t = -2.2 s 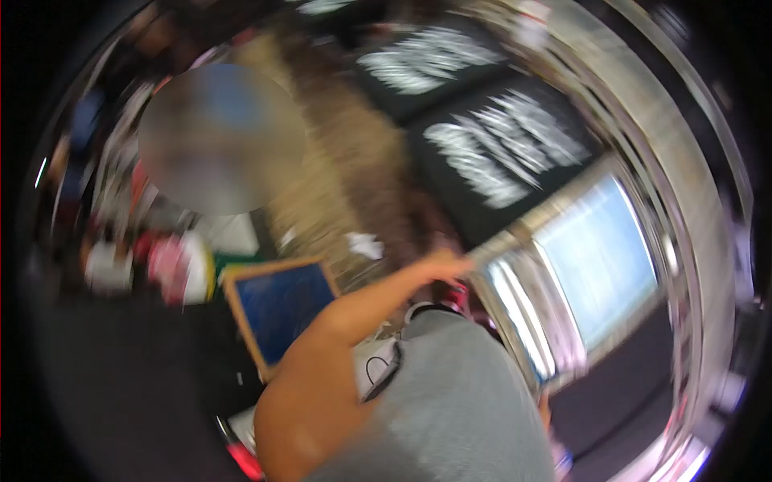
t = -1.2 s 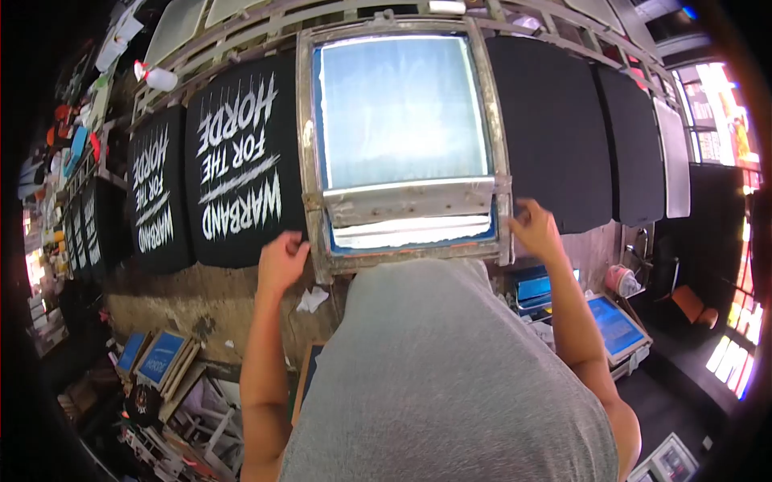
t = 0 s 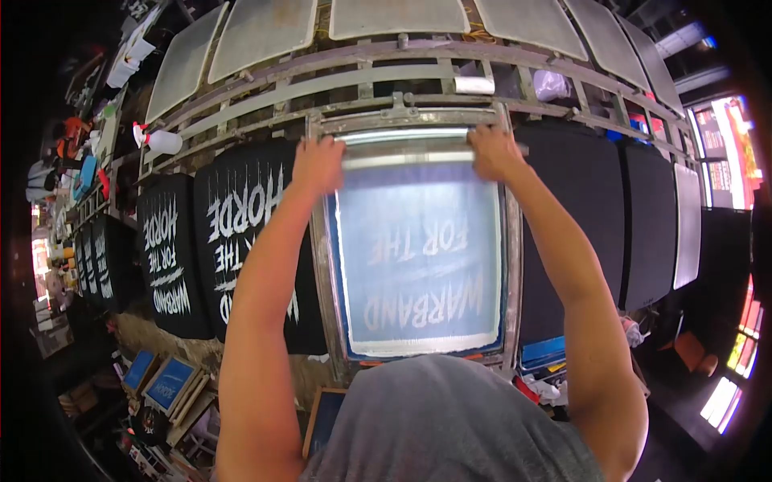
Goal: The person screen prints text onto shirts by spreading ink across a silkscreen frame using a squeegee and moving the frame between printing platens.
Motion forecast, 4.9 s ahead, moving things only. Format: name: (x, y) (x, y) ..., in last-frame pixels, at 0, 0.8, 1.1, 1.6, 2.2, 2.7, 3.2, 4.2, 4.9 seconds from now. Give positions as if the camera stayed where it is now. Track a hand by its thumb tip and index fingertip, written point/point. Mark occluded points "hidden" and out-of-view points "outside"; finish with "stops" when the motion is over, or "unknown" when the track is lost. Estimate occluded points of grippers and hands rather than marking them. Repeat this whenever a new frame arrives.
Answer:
metal squeegee: (408, 155) (412, 167) (415, 231) (420, 339) (416, 216) (411, 144) (417, 241) (421, 293) (411, 142)
left hand: (335, 164)/(336, 147) (337, 183)/(336, 165) (337, 246)/(341, 230) (349, 348)/(352, 336) (333, 231)/(338, 220) (334, 159)/(339, 146) (344, 260)/(343, 243) (341, 308)/(345, 297) (340, 164)/(342, 141)
right hand: (481, 148)/(473, 135) (482, 174)/(480, 159) (486, 238)/(485, 220) (483, 337)/(484, 324) (495, 224)/(489, 214) (486, 147)/(478, 138) (491, 247)/(485, 227) (494, 297)/(491, 285) (484, 149)/(477, 135)

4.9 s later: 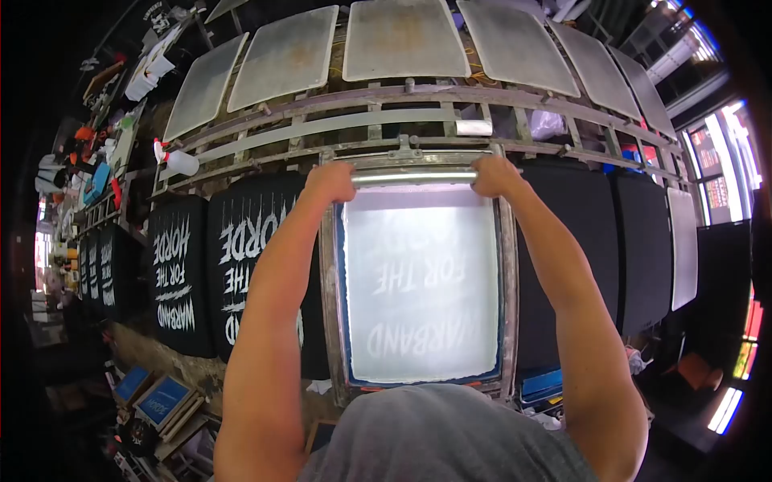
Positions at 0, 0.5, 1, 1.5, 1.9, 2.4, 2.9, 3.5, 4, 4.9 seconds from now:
metal squeegee: (414, 177) (414, 178) (416, 196) (419, 237) (423, 277) (425, 327) (426, 367) (424, 337) (575, 330) (575, 330)
left hand: (348, 195)/(351, 173) (344, 188)/(350, 172) (345, 208)/(350, 191) (348, 252)/(351, 233) (349, 294)/(354, 275) (353, 347)/(359, 325) (358, 385)/(362, 366) (366, 369)/(351, 345) (346, 387)/(333, 370) (334, 374)/(339, 376)
right hand: (480, 183)/(474, 170) (481, 178)/(474, 166) (481, 202)/(475, 185) (485, 248)/(480, 225) (486, 293)/(482, 268) (485, 341)/(483, 318) (481, 382)/(481, 359) (487, 357)/(502, 337) (511, 356)/(511, 353) (515, 357)/(506, 357)

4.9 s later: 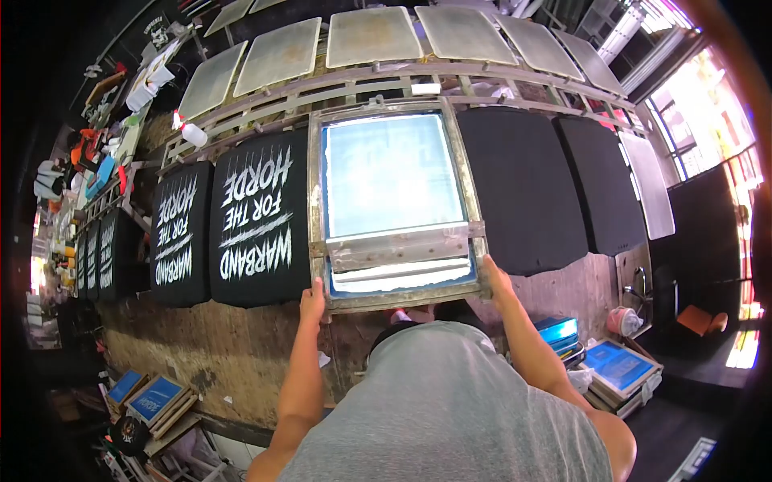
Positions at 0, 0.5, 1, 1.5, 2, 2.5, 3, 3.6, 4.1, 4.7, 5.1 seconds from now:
wooden silkscreen frame: (393, 201) (454, 201) (519, 191) stops
left hand: (317, 275)/(322, 290) (379, 287)/(384, 293) (480, 258)/(472, 269) (493, 253)/(473, 254) (461, 287)/(457, 295) (452, 307)/(455, 310) (448, 309)/(450, 314) (449, 303)/(449, 309) (452, 307)/(455, 311) stops
right hand: (486, 254)/(480, 264) (551, 260)/(540, 267) (597, 238)/(588, 243) (594, 235)/(587, 245) (604, 283)/(605, 293) (532, 348)/(532, 354) (508, 341)/(507, 347) (507, 334)/(508, 339) (509, 328)/(510, 333) (507, 338)/(508, 343) (520, 342)/(520, 347)

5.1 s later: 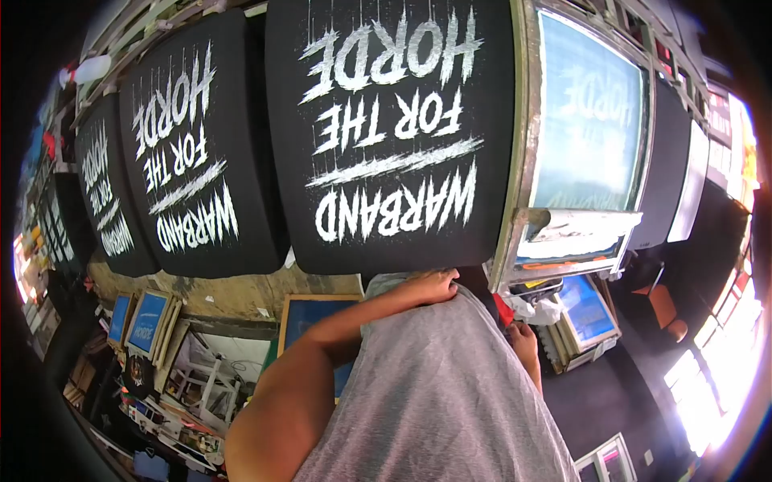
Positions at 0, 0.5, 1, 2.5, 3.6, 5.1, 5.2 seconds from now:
wooden silkscreen frame: (584, 142) (584, 142) (573, 150) (564, 135) stops
metal squeegee: (579, 225) (579, 225) (579, 225) (596, 214) (609, 126) (609, 76) (612, 59)
left hand: (456, 285)/(453, 272) (459, 276)/(450, 264) (507, 274)/(490, 271) (571, 221)/(569, 200) (582, 125)/(573, 102) (582, 45)/(580, 30) (583, 41)/(579, 22)
right hand: (511, 323)/(509, 324) (573, 292)/(569, 292) (621, 260)/(606, 258) (644, 220)/(640, 206) (651, 156)/(646, 139) (654, 97)/(648, 81) (658, 96)/(650, 78)

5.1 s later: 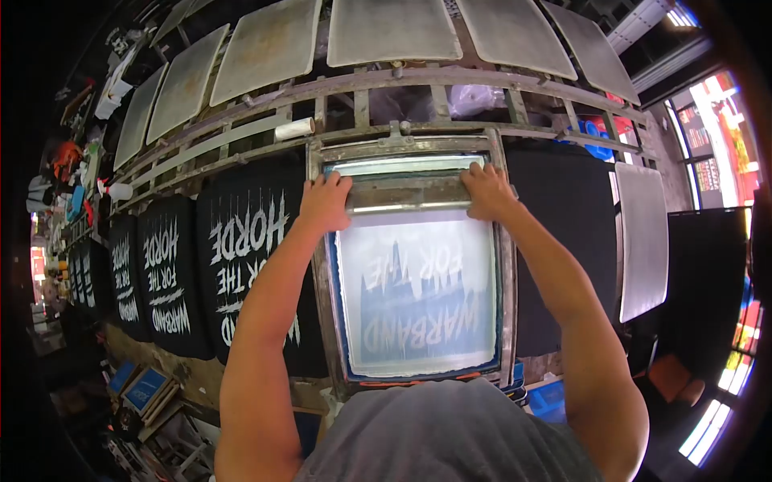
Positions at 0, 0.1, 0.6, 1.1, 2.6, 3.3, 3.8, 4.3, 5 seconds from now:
metal squeegee: (408, 193) (404, 174) (406, 170) (414, 247) (405, 163) (405, 155) stops
left hand: (336, 191)/(341, 174) (338, 185)/(341, 166) (332, 183)/(339, 169) (338, 263)/(343, 243) (330, 179)/(337, 161) (338, 168)/(333, 155) (345, 171)/(337, 154) (344, 171)/(338, 153) (333, 170)/(332, 150)
right hand: (476, 182)/(469, 167) (476, 178)/(468, 163) (476, 174)/(471, 160) (484, 253)/(478, 235) (478, 170)/(471, 158) (473, 157)/(471, 149) (479, 161)/(476, 156) (477, 161)/(473, 156) (472, 160)/(468, 149)

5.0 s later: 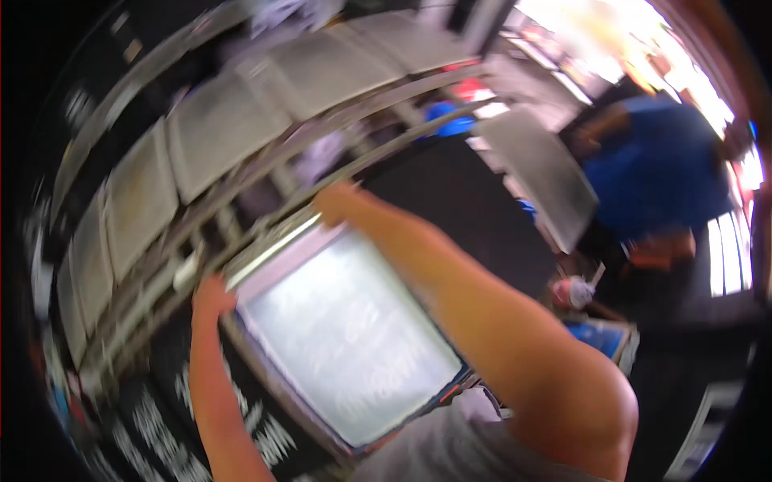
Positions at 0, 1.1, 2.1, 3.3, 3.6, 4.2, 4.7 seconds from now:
metal squeegee: (273, 247) (334, 330) (400, 404) (388, 387) stops
left hand: (230, 291)/(221, 273) (284, 378)/(278, 360) (350, 447)/(343, 430) (333, 459)/(331, 465) (342, 449)/(337, 447) (332, 452)/(345, 442) (342, 463)/(355, 455)
right hand: (332, 217)/(326, 207) (390, 304)/(377, 287) (453, 379)/(441, 364) (491, 345)/(491, 347) (469, 351)/(470, 346) (463, 349)/(469, 347) (469, 330)/(468, 336)

